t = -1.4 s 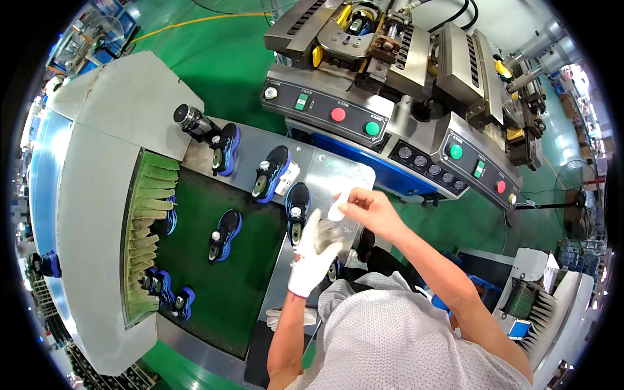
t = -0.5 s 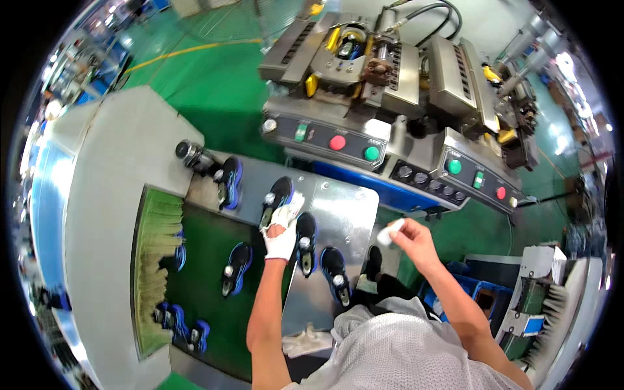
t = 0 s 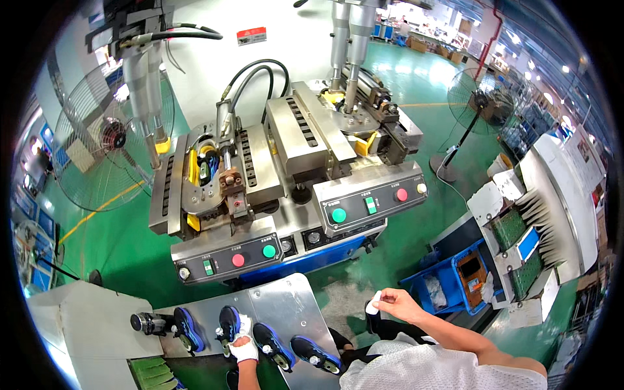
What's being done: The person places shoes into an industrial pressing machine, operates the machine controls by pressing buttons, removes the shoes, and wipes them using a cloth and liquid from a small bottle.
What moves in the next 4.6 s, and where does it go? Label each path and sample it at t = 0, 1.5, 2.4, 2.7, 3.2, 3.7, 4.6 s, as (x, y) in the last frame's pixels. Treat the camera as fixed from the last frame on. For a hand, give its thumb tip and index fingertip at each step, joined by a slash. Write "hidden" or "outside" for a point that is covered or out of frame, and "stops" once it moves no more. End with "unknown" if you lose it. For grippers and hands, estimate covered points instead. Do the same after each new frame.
small white glue bottle: (373, 303) (426, 253) (396, 271) hidden hidden hidden hidden
small white 502 glue box: (245, 323) (395, 274) (374, 275) (391, 273) (382, 272) (392, 263) (402, 289)
left hand: (247, 337)/(241, 331) (386, 289)/(377, 268) (387, 290)/(357, 276) (390, 291)/(357, 276) (385, 289)/(367, 272) (390, 288)/(385, 271) (393, 303)/(385, 288)
right hand: (372, 304)/(371, 303) (427, 260)/(424, 249) (395, 277)/(394, 270) (391, 285)/(390, 268) (397, 285)/(395, 257) (396, 274)/(396, 261) (396, 298)/(392, 295)

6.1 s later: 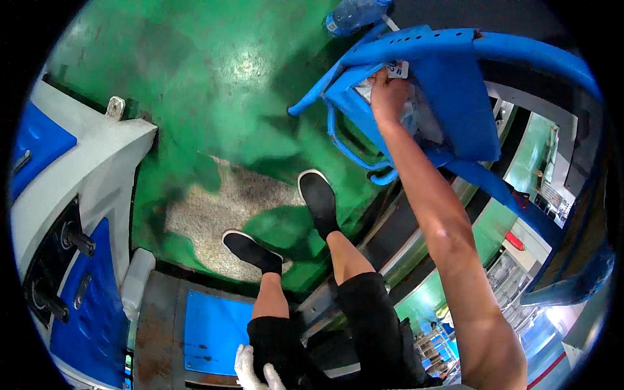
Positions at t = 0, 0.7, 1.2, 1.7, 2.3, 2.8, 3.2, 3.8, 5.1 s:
blue storage box lid: (458, 107) (458, 107) (458, 107) (458, 107) (458, 107) (413, 100) (406, 122) stops
left hand: (267, 365)/(248, 350) (260, 362)/(240, 346) (253, 362)/(234, 344) (251, 361)/(233, 344) (269, 364)/(253, 349) (275, 363)/(261, 351) (288, 362)/(274, 352) outside outside
right hand: (380, 67)/(379, 75) (363, 62)/(377, 64) (363, 59)/(377, 56) (360, 56)/(371, 52) (402, 93)/(414, 72) (401, 126)/(408, 119) (352, 186)/(359, 167) (339, 373)/(339, 359) unknown

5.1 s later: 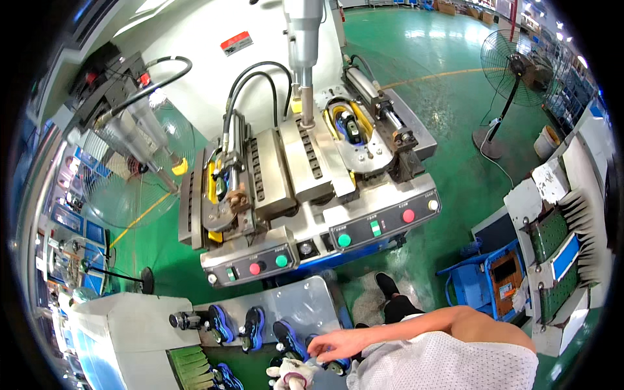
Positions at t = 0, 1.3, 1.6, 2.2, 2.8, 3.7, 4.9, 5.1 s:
left hand: (294, 379)/(291, 375) (349, 299)/(347, 297) (349, 321)/(347, 318) (370, 316)/(367, 311) (378, 311)/(374, 304) (353, 332)/(351, 326) (371, 354)/(377, 330) (385, 355)/(388, 340)
right hand: (321, 359)/(312, 352) (348, 292)/(339, 294) (324, 307)/(319, 306) (324, 314)/(309, 310) (328, 278)/(312, 280) (338, 263)/(297, 289) (422, 376)/(388, 387) (429, 372)/(390, 389)

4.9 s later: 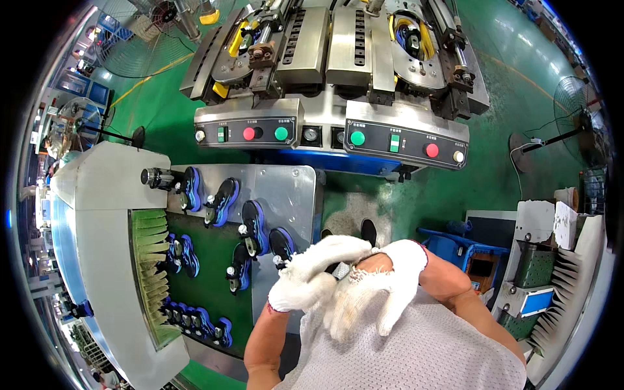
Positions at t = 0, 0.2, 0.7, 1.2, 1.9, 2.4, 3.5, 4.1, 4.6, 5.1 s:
black and blue sneaker: (240, 267) (240, 267) (240, 267) (240, 267) (240, 267) (240, 267) (240, 267) (240, 267) (222, 251) (226, 284)
black and blue sneaker: (283, 248) (283, 248) (283, 248) (283, 248) (283, 248) (283, 248) (283, 248) (284, 242) (253, 213) (240, 207)
black and blue sneaker: (253, 227) (253, 227) (253, 227) (253, 227) (253, 227) (253, 227) (253, 227) (253, 227) (230, 216) (223, 215)
left hand: (342, 279)/(358, 252) (353, 287)/(365, 270) (359, 255)/(360, 251) (354, 224)/(364, 219) (340, 220)/(348, 213) (337, 220)/(337, 219) (359, 229)/(357, 233) (252, 280)/(235, 278) (232, 260)/(220, 257) (212, 290)/(211, 281)
right hand: (385, 332)/(343, 328) (394, 331)/(345, 332) (376, 279)/(344, 269) (381, 232)/(359, 226) (402, 222)/(338, 243) (367, 158)/(318, 156) (324, 182)/(317, 186) (288, 261)/(297, 239) (249, 213)/(252, 213) (256, 252)/(259, 240)

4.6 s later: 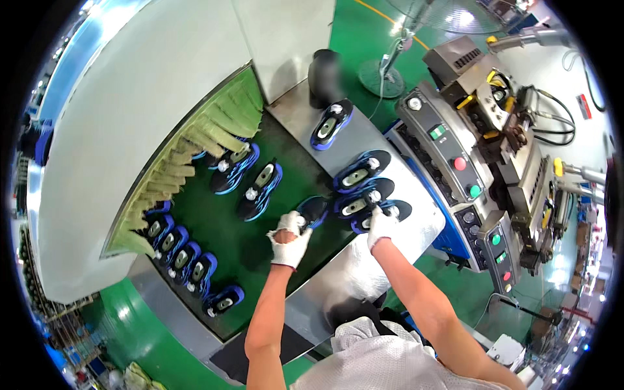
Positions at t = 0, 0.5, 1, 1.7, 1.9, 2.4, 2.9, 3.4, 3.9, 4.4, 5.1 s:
black and blue sneaker: (306, 215) (343, 279) (493, 228) (528, 219) (539, 185) (484, 98) (480, 95) (506, 93) hidden hidden hidden
black and blue sneaker: (501, 95) (501, 95) (501, 95) (484, 94) (503, 84) (420, 217) (386, 234) (389, 212) stops
black and blue sneaker: (223, 300) (223, 300) (223, 300) (223, 300) (223, 300) (223, 300) (223, 300) (223, 300) (223, 300) (245, 294) (521, 288)
black and blue sneaker: (384, 214) (384, 197) stops
left hand: (309, 232)/(298, 219) (324, 278)/(313, 258) (514, 207)/(509, 177) (489, 94)/(481, 76) (505, 87)/(495, 65) (414, 234)/(403, 219) (394, 250)/(383, 233) (394, 227)/(388, 213) (265, 295)/(240, 297) (235, 295)/(230, 294) (542, 241)/(547, 222)
right hand: (375, 208)/(375, 210) (390, 264)/(386, 249) (489, 249)/(476, 237) (533, 235)/(522, 224) (543, 200)/(533, 190) (480, 94)/(483, 96) (478, 88)/(481, 90) (504, 141)/(516, 118) (457, 227)/(470, 199) (385, 283)/(390, 256) (506, 302)/(502, 293)

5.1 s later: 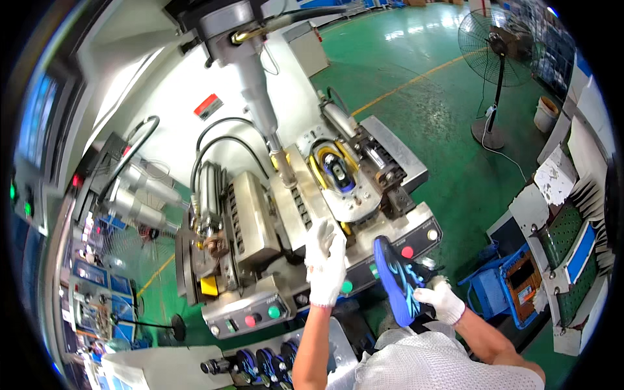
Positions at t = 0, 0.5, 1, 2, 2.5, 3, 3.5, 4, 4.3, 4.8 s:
black and blue sneaker: (308, 363) (308, 363) (308, 363) (308, 363) (313, 354) (422, 317) (568, 229) (578, 225) hidden hidden
black and blue sneaker: (400, 280) (442, 256) (328, 168) hidden hidden (324, 155) hidden hidden hidden hidden
black and blue sneaker: (337, 172) (331, 177) (331, 296) (316, 351) (330, 343) (449, 325) (584, 275) (593, 268) hidden hidden
left hand: (342, 237)/(322, 221) (337, 168)/(321, 169) (322, 312)/(308, 294) (333, 357)/(315, 355) (329, 361)/(311, 358) (417, 337)/(402, 318) (563, 245)/(562, 221) (489, 306)/(483, 302) (335, 373)/(328, 370) outside
right hand: (415, 297)/(412, 287) (449, 278)/(449, 275) (335, 164)/(342, 164) (363, 298)/(344, 274) (336, 351)/(350, 346) (447, 334)/(450, 324) (572, 286)/(582, 291) (534, 269)/(537, 257) (416, 315)/(413, 303) (406, 328)/(404, 316)

